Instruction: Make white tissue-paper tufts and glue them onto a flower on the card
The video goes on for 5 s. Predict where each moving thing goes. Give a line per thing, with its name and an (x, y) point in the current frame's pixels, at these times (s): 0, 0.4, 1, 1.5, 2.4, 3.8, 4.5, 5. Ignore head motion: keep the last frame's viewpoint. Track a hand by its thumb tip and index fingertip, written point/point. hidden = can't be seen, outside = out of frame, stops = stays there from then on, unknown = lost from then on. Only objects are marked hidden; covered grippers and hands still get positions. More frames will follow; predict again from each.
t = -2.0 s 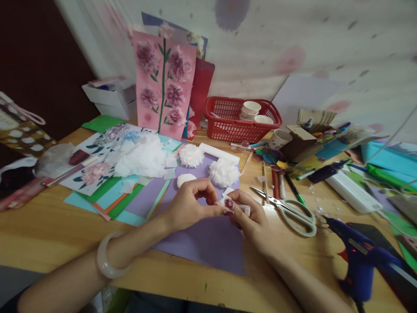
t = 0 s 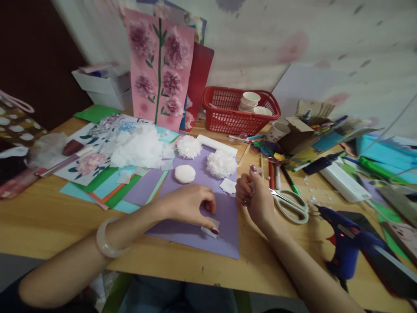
small white tissue-paper square: (210, 228) (210, 230) (210, 232) (218, 222) (222, 185) stops
left hand: (216, 231)/(212, 215) (217, 219)/(212, 209) (213, 224)/(206, 221) (218, 223)/(208, 220) (223, 188)/(212, 190) (221, 191)/(216, 190) (214, 182)/(219, 185) (215, 182)/(219, 187)

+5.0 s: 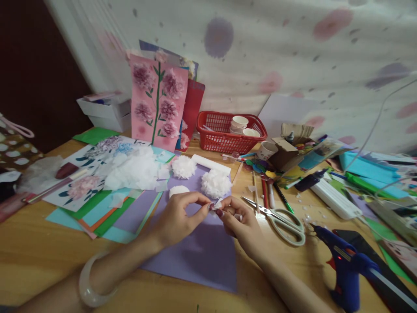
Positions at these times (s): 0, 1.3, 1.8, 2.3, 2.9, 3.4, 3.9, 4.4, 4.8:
small white tissue-paper square: (216, 206) (212, 210) (212, 210) (212, 203) (213, 202) (236, 218) (226, 226) (215, 206) (217, 209)
left hand: (208, 205)/(212, 210) (204, 206)/(208, 210) (205, 205)/(206, 210) (199, 195)/(200, 198) (209, 199)/(206, 200) (154, 157)/(146, 146) (218, 223)/(217, 223) (206, 211)/(205, 214) (212, 215)/(206, 219)
right hand: (214, 213)/(218, 214) (221, 213)/(220, 215) (220, 213)/(216, 215) (222, 207)/(219, 211) (216, 205)/(215, 207) (231, 191)/(219, 205) (225, 192)/(209, 208) (220, 201)/(221, 215) (215, 212)/(219, 219)

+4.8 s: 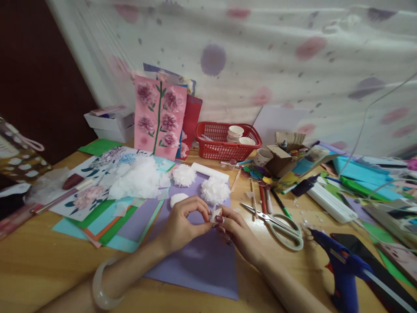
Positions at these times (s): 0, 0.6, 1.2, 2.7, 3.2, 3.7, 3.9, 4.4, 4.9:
small white tissue-paper square: (216, 215) (215, 214) (216, 210) (228, 207) (211, 207) (213, 212) (213, 214) (214, 214) (220, 210)
left hand: (212, 221)/(206, 225) (215, 224)/(206, 223) (212, 213)/(214, 208) (202, 199)/(199, 198) (210, 206)/(204, 200) (215, 217)/(208, 209) (219, 226)/(210, 212) (217, 227)/(214, 209) (213, 213)/(208, 195)
right hand: (214, 217)/(218, 225) (219, 221)/(219, 221) (222, 217)/(221, 217) (234, 208)/(234, 208) (231, 221)/(227, 203) (215, 212)/(220, 219) (215, 213)/(219, 228) (216, 225)/(214, 228) (223, 221)/(224, 222)

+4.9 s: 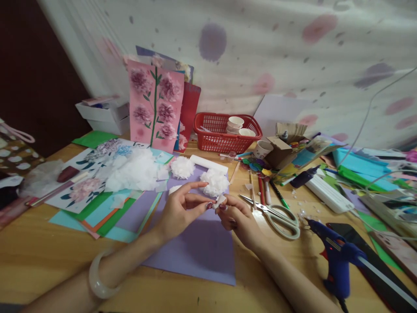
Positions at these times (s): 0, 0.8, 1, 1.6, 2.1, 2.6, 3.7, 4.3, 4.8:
small white tissue-paper square: (218, 202) (212, 202) (211, 202) (210, 204) (209, 203) (212, 204) (215, 204) stops
left hand: (211, 204)/(207, 187) (206, 201)/(198, 183) (205, 199)/(197, 183) (207, 202)/(201, 191) (202, 194)/(196, 184) (198, 198)/(209, 203) (208, 207)/(216, 205) stops
right hand: (222, 212)/(222, 213) (217, 204)/(213, 212) (216, 206)/(212, 212) (212, 208)/(213, 213) (219, 210)/(217, 213) (219, 205)/(216, 211) (219, 203)/(223, 222) (218, 204)/(227, 220) (220, 203)/(229, 222)

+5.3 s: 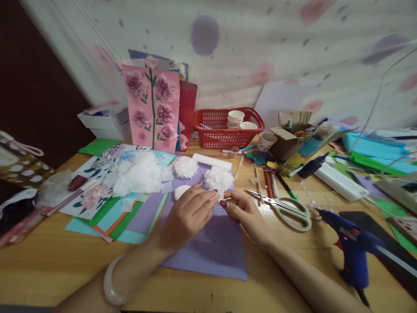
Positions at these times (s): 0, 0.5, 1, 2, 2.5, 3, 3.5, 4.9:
small white tissue-paper square: (221, 197) (220, 197) (218, 198) (218, 200) (218, 199) (218, 199) (212, 198) (213, 205)
left hand: (210, 204)/(221, 200) (209, 205)/(222, 199) (211, 202)/(220, 203) (211, 203)/(218, 203) (208, 202)/(216, 202) (208, 202)/(214, 203) (202, 192)/(204, 192) (207, 208)/(218, 200)
right hand: (221, 203)/(219, 205) (220, 202)/(217, 207) (221, 203)/(214, 206) (221, 203)/(215, 210) (221, 204)/(214, 209) (220, 205)/(215, 210) (220, 204)/(214, 208) (215, 208)/(208, 210)

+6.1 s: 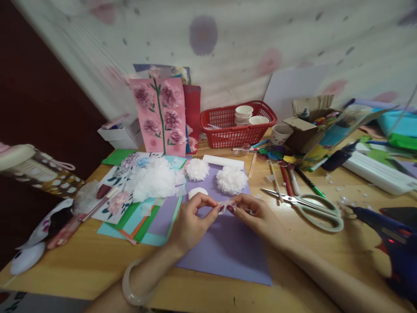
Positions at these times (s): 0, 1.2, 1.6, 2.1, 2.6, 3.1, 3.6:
small white tissue-paper square: (225, 206) (169, 173) (219, 200) (221, 209) (230, 208) (220, 209) (211, 200)
left hand: (219, 208)/(215, 206) (163, 173)/(162, 176) (213, 205)/(219, 207) (213, 212)/(223, 206) (220, 223)/(232, 214) (212, 204)/(209, 202) (204, 196)/(201, 185)
right hand: (230, 205)/(229, 208) (231, 205)/(231, 214) (227, 212)/(226, 217) (230, 209)/(227, 214) (226, 215)/(233, 224) (226, 212)/(230, 223) (228, 211)/(225, 215)

